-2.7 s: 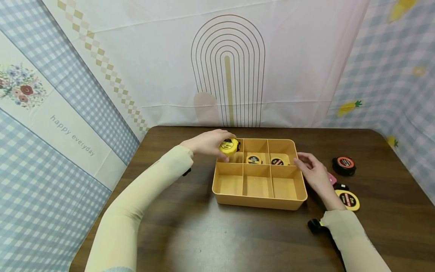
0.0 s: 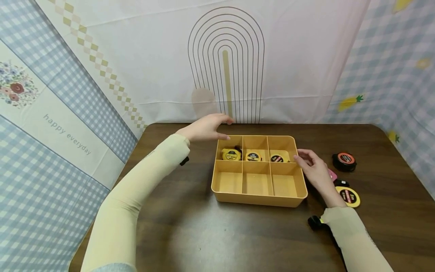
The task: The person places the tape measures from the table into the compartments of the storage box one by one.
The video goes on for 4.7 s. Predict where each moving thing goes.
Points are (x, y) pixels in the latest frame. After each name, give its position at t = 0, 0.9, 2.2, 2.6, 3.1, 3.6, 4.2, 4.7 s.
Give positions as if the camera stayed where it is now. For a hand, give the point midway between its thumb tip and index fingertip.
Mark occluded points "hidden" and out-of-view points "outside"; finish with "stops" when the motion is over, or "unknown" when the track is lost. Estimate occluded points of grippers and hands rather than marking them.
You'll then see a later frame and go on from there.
left hand: (234, 130) (226, 130) (210, 136) (210, 143) (215, 149) (220, 152) stops

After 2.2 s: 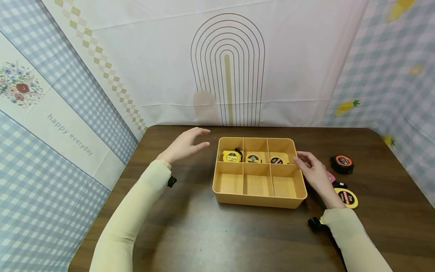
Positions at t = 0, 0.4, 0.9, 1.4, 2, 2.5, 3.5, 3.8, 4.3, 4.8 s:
left hand: (211, 138) (211, 145) (216, 150) (221, 154) stops
right hand: (297, 155) (297, 155) (297, 155) (297, 155) (297, 155) (297, 155) (306, 149) (320, 143) (348, 143) (350, 153)

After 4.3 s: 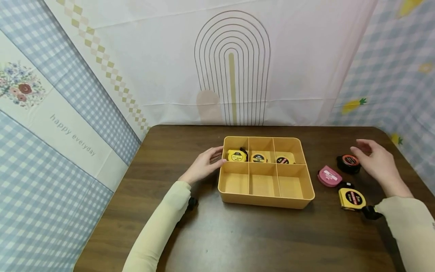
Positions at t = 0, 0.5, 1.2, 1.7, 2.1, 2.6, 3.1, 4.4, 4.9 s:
right hand: (356, 142) (358, 152) (352, 156) (350, 157) (348, 160) (347, 160) (346, 160) (348, 160) (349, 157)

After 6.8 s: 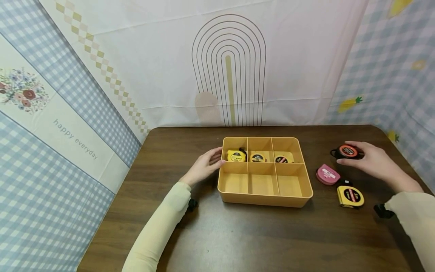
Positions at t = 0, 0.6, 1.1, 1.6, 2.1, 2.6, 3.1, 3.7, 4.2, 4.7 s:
black and orange tape measure: (347, 152) (340, 151) (334, 150) (329, 151) (323, 153) (319, 153) (315, 153) (312, 154) (309, 157) (305, 159)
right hand: (343, 149) (335, 149) (329, 149) (324, 150) (317, 152) (314, 153) (310, 154) (307, 155) (305, 157) (301, 159)

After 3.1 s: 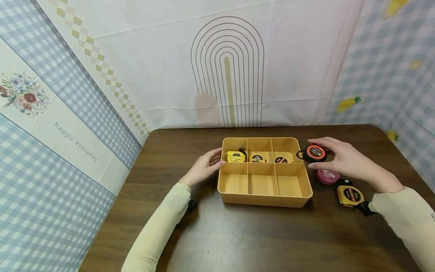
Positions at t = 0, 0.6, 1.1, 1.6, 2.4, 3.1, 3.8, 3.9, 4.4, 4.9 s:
black and orange tape measure: (315, 153) (311, 155) (308, 157) (305, 159) (302, 157) (300, 164) (297, 168) (297, 168) (292, 173) (292, 173)
right hand: (310, 154) (306, 155) (304, 157) (300, 159) (297, 158) (295, 164) (292, 169) (292, 169) (293, 159) (295, 157)

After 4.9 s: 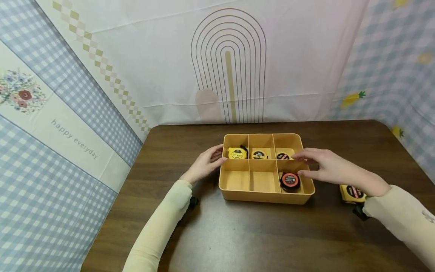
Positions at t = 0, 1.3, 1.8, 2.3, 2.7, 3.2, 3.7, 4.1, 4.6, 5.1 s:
right hand: (297, 166) (343, 121) (352, 126) (344, 145) (333, 160) (327, 166) (325, 170) (325, 171) (327, 171) (328, 169)

